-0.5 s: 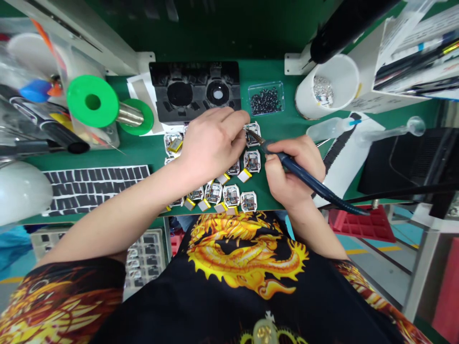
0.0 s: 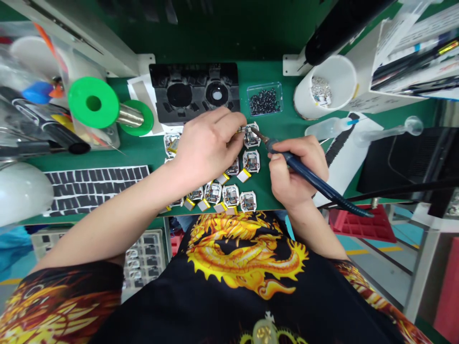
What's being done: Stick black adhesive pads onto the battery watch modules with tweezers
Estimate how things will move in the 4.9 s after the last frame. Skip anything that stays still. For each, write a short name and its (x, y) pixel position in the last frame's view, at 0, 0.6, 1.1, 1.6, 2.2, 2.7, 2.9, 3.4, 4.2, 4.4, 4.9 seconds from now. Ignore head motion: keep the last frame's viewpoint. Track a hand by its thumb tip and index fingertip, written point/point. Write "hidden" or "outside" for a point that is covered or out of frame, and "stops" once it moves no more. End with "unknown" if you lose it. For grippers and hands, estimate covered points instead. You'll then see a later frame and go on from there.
dark blue soldering iron: (302, 169) (297, 170) (305, 169) (303, 182) (286, 174) (289, 173) (290, 172) (283, 169) (278, 168) stops
small yellow-edged battery with wires: hidden hidden (206, 116) (205, 149) hidden hidden hidden (216, 139) (214, 138) (212, 137) (209, 137)
left hand: (237, 132)/(246, 128) (238, 133)/(246, 132) (218, 116)/(219, 108) (221, 148)/(220, 137) (224, 149)/(229, 143) (225, 155)/(231, 151) (221, 149)/(227, 147) (214, 141)/(219, 138) (212, 140)/(217, 139) (211, 140)/(216, 138) (211, 138)/(218, 132)
right hand: (277, 152)/(271, 151) (272, 151)/(266, 153) (280, 154)/(277, 151) (277, 161)/(271, 160) (260, 154)/(253, 155) (261, 154)/(256, 153) (261, 153)/(256, 153) (253, 150)/(248, 149) stops

